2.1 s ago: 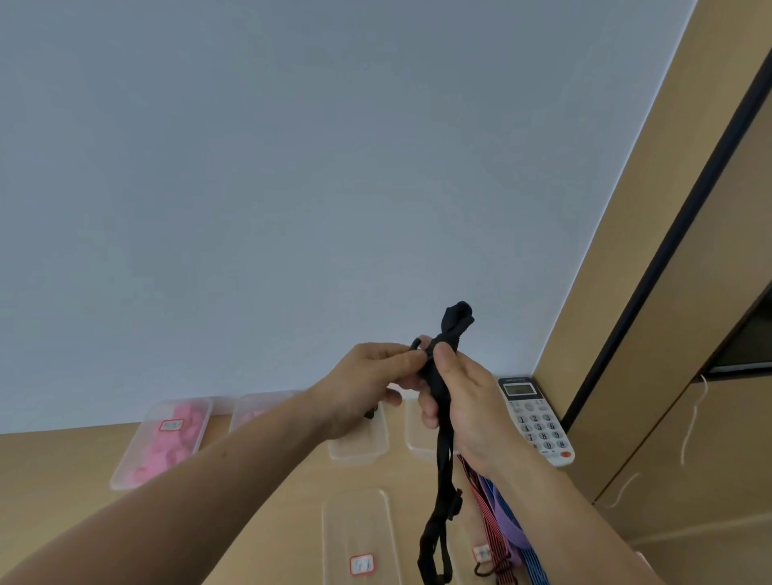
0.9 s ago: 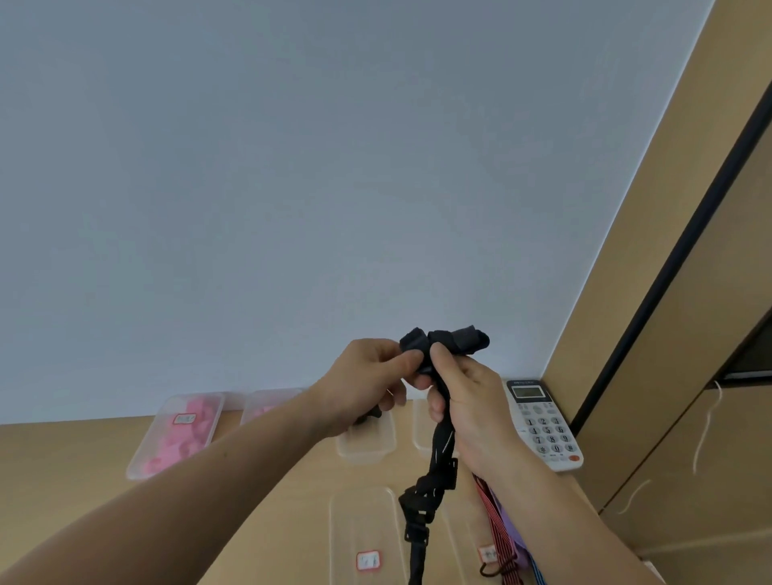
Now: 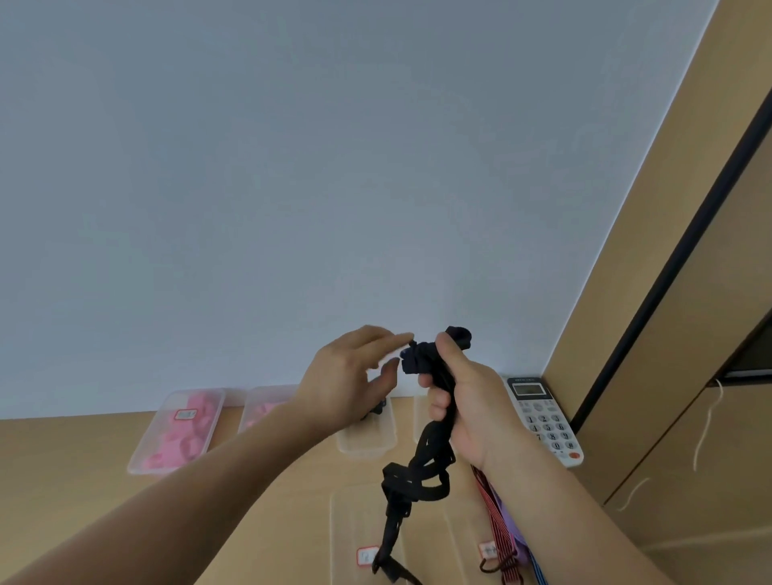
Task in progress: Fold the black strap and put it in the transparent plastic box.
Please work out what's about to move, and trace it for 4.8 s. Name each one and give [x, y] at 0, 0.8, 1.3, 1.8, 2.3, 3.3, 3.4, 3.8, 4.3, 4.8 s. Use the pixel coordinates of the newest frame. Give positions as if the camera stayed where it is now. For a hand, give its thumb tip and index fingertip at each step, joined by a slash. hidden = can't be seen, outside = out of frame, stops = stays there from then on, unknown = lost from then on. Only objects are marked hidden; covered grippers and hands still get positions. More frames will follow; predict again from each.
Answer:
black strap with hook: [438, 374] [442, 388] [443, 379] [441, 377] [437, 377] [430, 356] [433, 359] [441, 357] [429, 359] [429, 361]
left hand: [394, 357]/[409, 333] [403, 368]/[417, 354] [415, 350]/[423, 383] [420, 362]/[413, 355] [418, 353]/[422, 380] [405, 334]/[400, 327] [405, 348]/[407, 338] [408, 371]/[424, 339] [408, 356]/[401, 353] [391, 359]/[397, 338]
right hand: [434, 336]/[413, 365] [430, 333]/[411, 375] [432, 337]/[419, 369] [438, 328]/[410, 360] [430, 341]/[420, 353] [437, 368]/[419, 370] [437, 366]/[422, 372] [446, 328]/[429, 363] [433, 340]/[420, 377] [429, 336]/[395, 366]

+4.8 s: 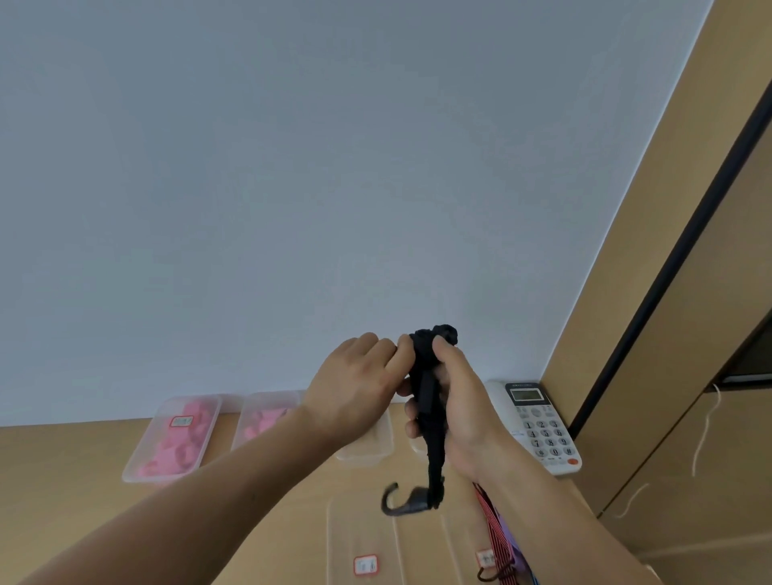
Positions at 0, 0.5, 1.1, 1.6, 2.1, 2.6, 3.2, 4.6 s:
black strap with hook: [426, 368] [421, 369] [421, 358] [423, 354] [417, 349] [422, 359] [379, 353] [320, 402]
left hand: [388, 365]/[393, 344] [415, 343]/[418, 379] [418, 364]/[404, 346] [404, 343]/[423, 366] [400, 361]/[405, 319] [406, 354]/[393, 315] [390, 360]/[367, 333] [329, 384]/[327, 403]
right hand: [425, 342]/[391, 373] [397, 376]/[395, 373] [428, 334]/[402, 364] [431, 346]/[416, 357] [426, 346]/[411, 364] [421, 354]/[415, 366] [401, 388]/[408, 355] [305, 424]/[327, 391]

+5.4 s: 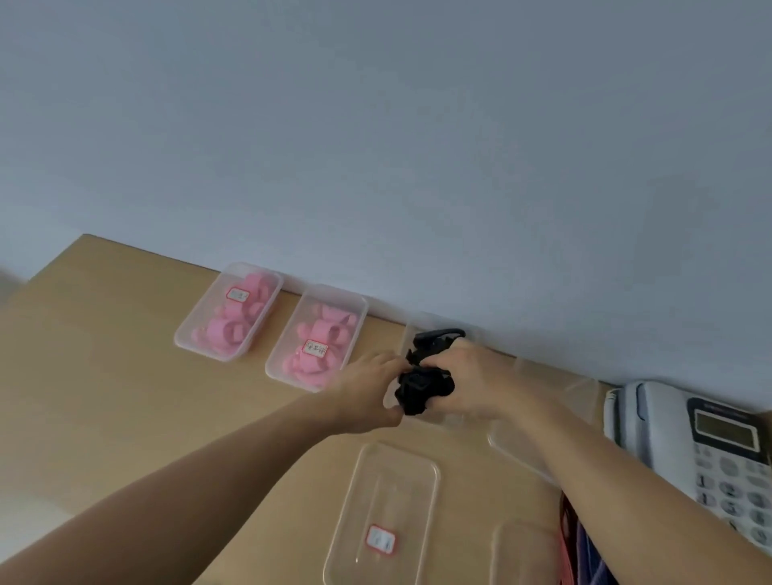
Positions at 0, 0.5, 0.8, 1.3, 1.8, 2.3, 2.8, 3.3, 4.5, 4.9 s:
clear plastic lid with label: [384, 519] [384, 519] [384, 519] [384, 519] [384, 519] [384, 519] [378, 522] [374, 513] [437, 375] [428, 386]
left hand: [403, 407]/[413, 367] [413, 407]/[412, 384] [417, 404]/[409, 386] [423, 398]/[421, 374] [420, 393]/[423, 366] [356, 469]/[375, 427] [345, 486]/[358, 442] [342, 468]/[343, 459] [402, 347]/[399, 360] [408, 358]/[407, 312]
right hand: [419, 402]/[430, 390] [427, 408]/[413, 370] [434, 386]/[429, 373] [434, 390]/[426, 374] [432, 389]/[427, 366] [396, 471]/[429, 441] [357, 517]/[428, 512] [374, 491]/[412, 487] [450, 352]/[480, 356] [436, 362]/[461, 357]

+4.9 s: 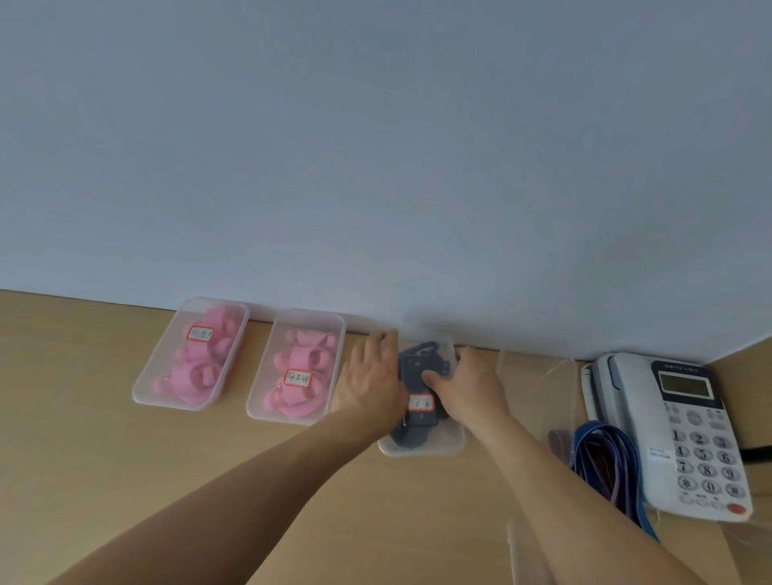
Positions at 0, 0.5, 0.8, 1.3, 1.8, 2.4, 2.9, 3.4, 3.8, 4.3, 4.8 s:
clear plastic lid with label: [421, 396] [420, 397] [421, 397] [420, 396] [412, 398] [404, 397] [406, 396] [402, 394] [402, 388] [409, 378] [417, 380]
left hand: [397, 372]/[388, 325] [448, 404]/[420, 347] [449, 410]/[423, 347] [448, 412]/[429, 348] [434, 406]/[426, 352] [426, 399]/[421, 342] [425, 387]/[420, 341] [429, 399]/[416, 351] [418, 412]/[409, 359] [428, 400]/[417, 347] [427, 383]/[424, 337]
right hand: [424, 370]/[447, 361] [449, 367]/[450, 368] [455, 348]/[458, 365] [442, 337]/[453, 360] [442, 363]/[443, 377] [441, 345]/[440, 362] [438, 394]/[437, 410] [437, 415]/[435, 433] [432, 437]/[432, 436] [442, 420]/[439, 422] [450, 416]/[453, 427]

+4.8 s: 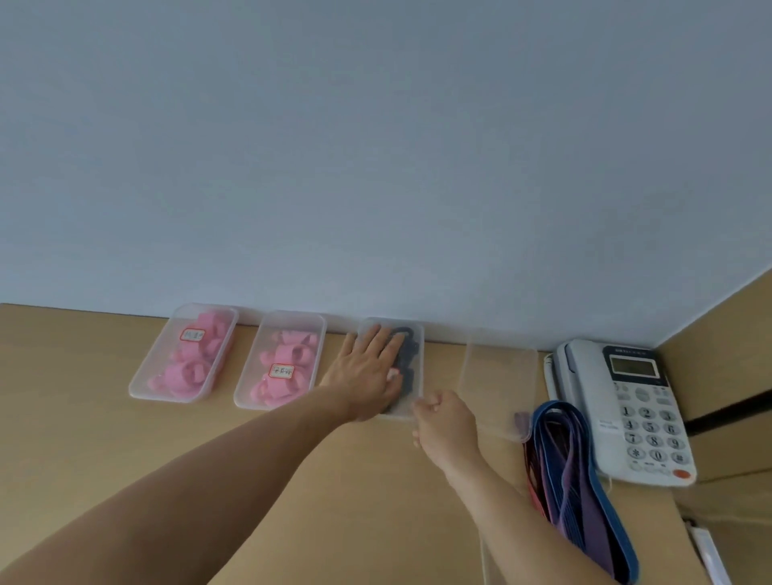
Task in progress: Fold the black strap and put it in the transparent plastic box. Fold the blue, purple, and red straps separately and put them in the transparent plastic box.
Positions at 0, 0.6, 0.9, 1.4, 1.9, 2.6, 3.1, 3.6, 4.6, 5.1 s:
clear plastic lid with label: [390, 368] [417, 406] stops
blue striped strap with hooks: [589, 482] [580, 504] [598, 503] [612, 464] [688, 471] [674, 379] [698, 357] [637, 387] [608, 454] [692, 382]
purple strap with hooks: [579, 507] [579, 507] [579, 507] [599, 527] outside outside stops
left hand: [399, 370]/[397, 330] [484, 484]/[489, 462] [526, 504]/[527, 479] [582, 506]/[583, 502] [655, 460]/[615, 379] [739, 293]/[752, 312] outside/[771, 276] [631, 383]/[614, 373] [604, 491]/[610, 478] [708, 414]/[715, 380]
right hand: [419, 399]/[423, 408] [597, 515]/[597, 511] [629, 548]/[635, 548] [646, 505]/[656, 490] outside [681, 453]/[677, 453] [679, 439]/[711, 418] [667, 439]/[670, 464] [651, 438]/[644, 457] [760, 362]/[700, 396]

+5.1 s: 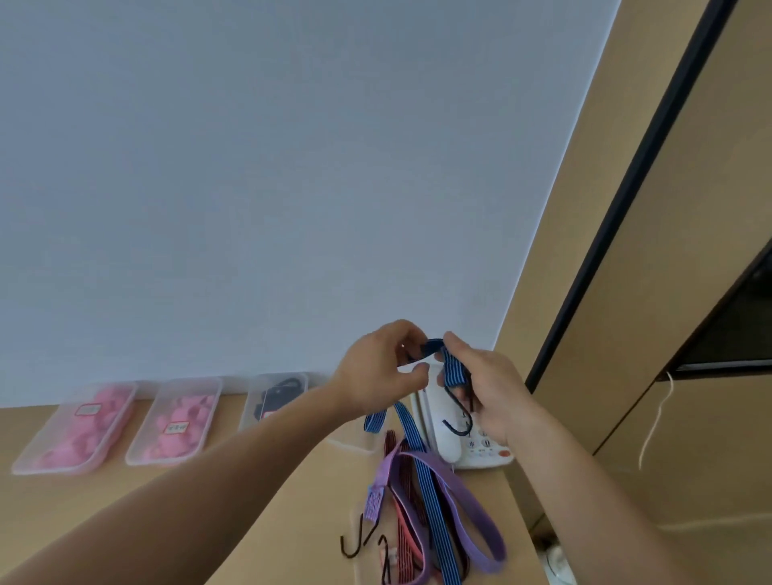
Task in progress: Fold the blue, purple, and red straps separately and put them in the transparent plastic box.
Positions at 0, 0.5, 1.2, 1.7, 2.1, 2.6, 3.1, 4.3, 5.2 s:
blue striped strap with hooks: [444, 362] [419, 322] [453, 326] [447, 303] [458, 332] [465, 332] [454, 318] [463, 310] [470, 327]
left hand: [423, 367]/[425, 347] [415, 288]/[428, 281] [457, 310]/[462, 311] [434, 272]/[439, 285] [439, 300]/[447, 296] [411, 309]/[458, 273] [445, 296]/[462, 298] [455, 297]/[460, 298] [434, 294]/[447, 277]
right hand: [443, 333]/[433, 363] [440, 345]/[436, 334] [484, 287]/[468, 306] [451, 309]/[446, 327] [465, 294]/[441, 335] [473, 302]/[452, 331] [463, 312]/[451, 348] [459, 313]/[454, 342] [481, 305]/[453, 330]

